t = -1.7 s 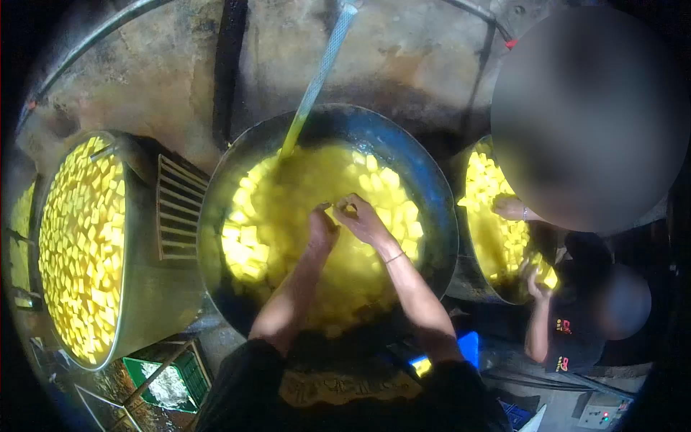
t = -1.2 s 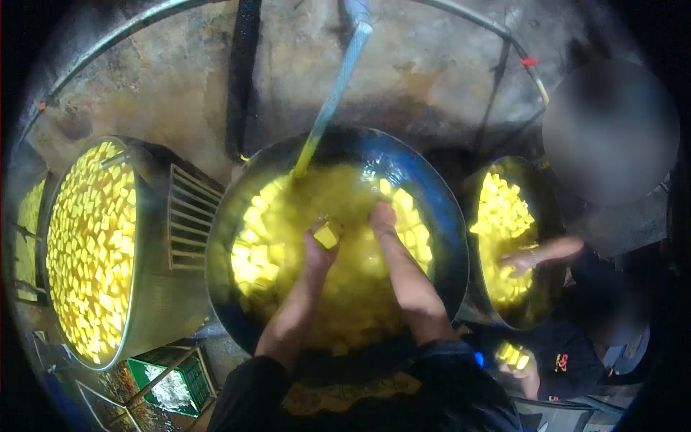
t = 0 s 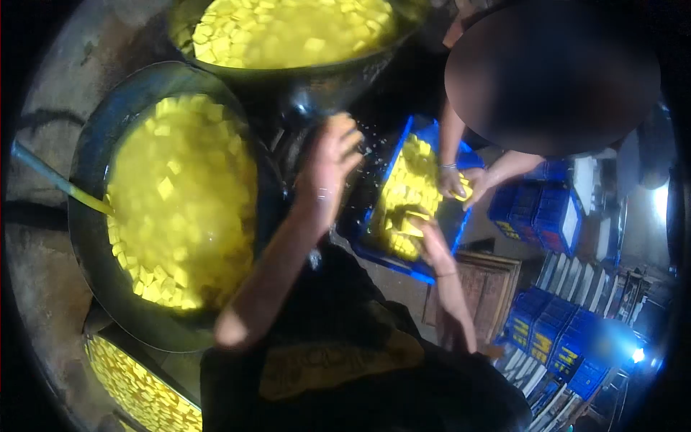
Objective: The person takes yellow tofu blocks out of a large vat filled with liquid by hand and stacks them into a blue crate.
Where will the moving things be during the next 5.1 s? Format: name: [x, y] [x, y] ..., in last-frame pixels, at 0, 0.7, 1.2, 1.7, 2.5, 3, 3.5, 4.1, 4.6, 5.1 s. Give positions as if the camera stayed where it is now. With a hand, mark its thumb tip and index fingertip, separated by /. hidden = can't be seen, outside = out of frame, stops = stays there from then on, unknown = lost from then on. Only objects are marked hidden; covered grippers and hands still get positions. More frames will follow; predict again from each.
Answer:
stack of yellow tofu blocks: hidden hidden hidden hidden [144, 210] [146, 201] [132, 225] [124, 227] [127, 218] [142, 196]
left hand: [332, 122]/[344, 118] [222, 215]/[212, 200] [222, 230]/[216, 213] [196, 203]/[196, 197] [141, 211]/[140, 199] [138, 203]/[144, 187] [123, 232]/[119, 215] [116, 233]/[115, 220] [117, 223]/[117, 212] [138, 186]/[143, 170]
right hand: [410, 219]/[404, 208] [365, 191]/[370, 183] [221, 185]/[220, 178] [148, 168]/[151, 162] [143, 192]/[146, 172] [137, 208]/[133, 192] [199, 187]/[201, 185] [158, 171]/[156, 158] [128, 188]/[129, 178] [124, 214]/[116, 184]

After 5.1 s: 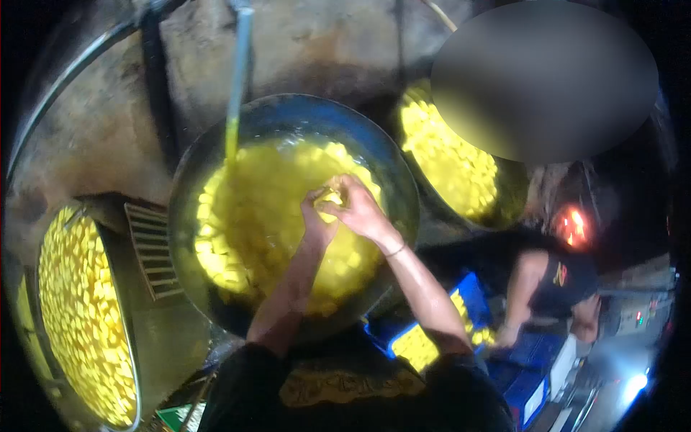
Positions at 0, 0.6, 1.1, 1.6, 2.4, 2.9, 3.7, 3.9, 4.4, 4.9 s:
stack of yellow tofu blocks: [329, 205] [462, 345] [401, 354] hidden hidden hidden hidden hidden hidden hidden
stack of yellow tofu blocks: hidden hidden hidden hidden hidden [293, 195] [284, 199] [263, 196] [251, 201] [367, 215]
left hand: [315, 191]/[328, 186] [472, 302]/[461, 306] [457, 272]/[451, 265] [325, 257]/[328, 248] [316, 221]/[320, 205] [298, 197]/[301, 191] [273, 189]/[285, 179] [250, 192]/[259, 182] [237, 195]/[247, 184] [350, 191]/[372, 191]
right hand: [326, 206]/[334, 182] [465, 345]/[460, 333] [397, 359]/[407, 356] [390, 247]/[388, 235] [337, 181]/[340, 180] [320, 183]/[319, 175] [282, 194]/[285, 179] [289, 206]/[300, 205] [296, 220]/[295, 211] [361, 232]/[370, 188]

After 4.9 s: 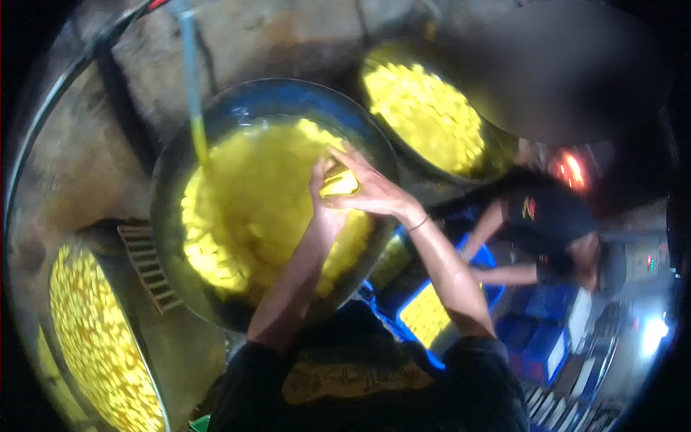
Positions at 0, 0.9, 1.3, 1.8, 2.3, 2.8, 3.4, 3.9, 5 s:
stack of yellow tofu blocks: [339, 184] [411, 306] hidden hidden hidden hidden hidden hidden hidden
stack of yellow tofu blocks: hidden hidden hidden hidden hidden [271, 210] [260, 188] [196, 199] [481, 286]
left hand: [318, 162]/[341, 158] [440, 196]/[434, 189] [328, 229]/[327, 214] [306, 263]/[307, 250] [276, 228]/[265, 221] [274, 212]/[272, 206] [253, 183]/[260, 177] [180, 199]/[185, 188] [476, 237]/[468, 245]
right hand: [333, 202]/[336, 155] [399, 301]/[408, 302] [429, 275]/[438, 268] [325, 216]/[314, 211] [275, 180]/[273, 175] [281, 183]/[280, 172] [253, 184]/[256, 170] [248, 220]/[240, 210] [478, 292]/[474, 275]

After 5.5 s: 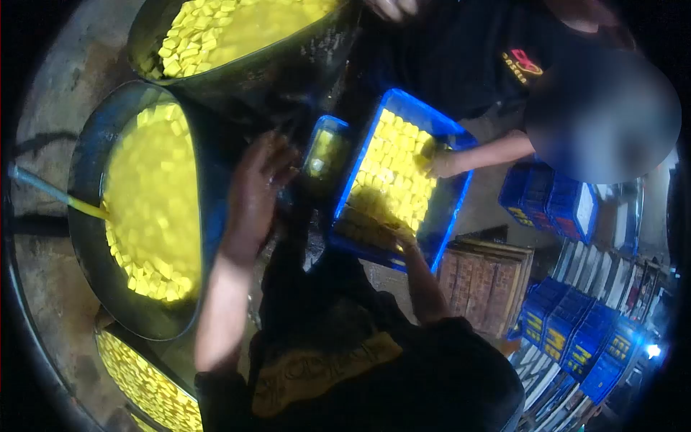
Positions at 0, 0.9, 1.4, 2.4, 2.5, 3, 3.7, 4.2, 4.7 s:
stack of yellow tofu blocks: hidden hidden [146, 190] [122, 204] [122, 203] [116, 232] [104, 223] [208, 164] [367, 194]
left hand: [255, 146]/[271, 135] [182, 217]/[173, 200] [150, 190]/[150, 179] [119, 202]/[120, 192] [121, 202]/[123, 191] [108, 238]/[108, 229] [109, 218]/[110, 206] [152, 134]/[204, 110] [227, 126]/[247, 114]
right hand: [380, 229]/[399, 224] [194, 200]/[192, 185] [135, 174]/[146, 162] [114, 209]/[116, 195] [110, 212]/[112, 198] [131, 194]/[126, 192] [98, 245]/[88, 225] [196, 203]/[187, 154] [358, 190]/[378, 187]

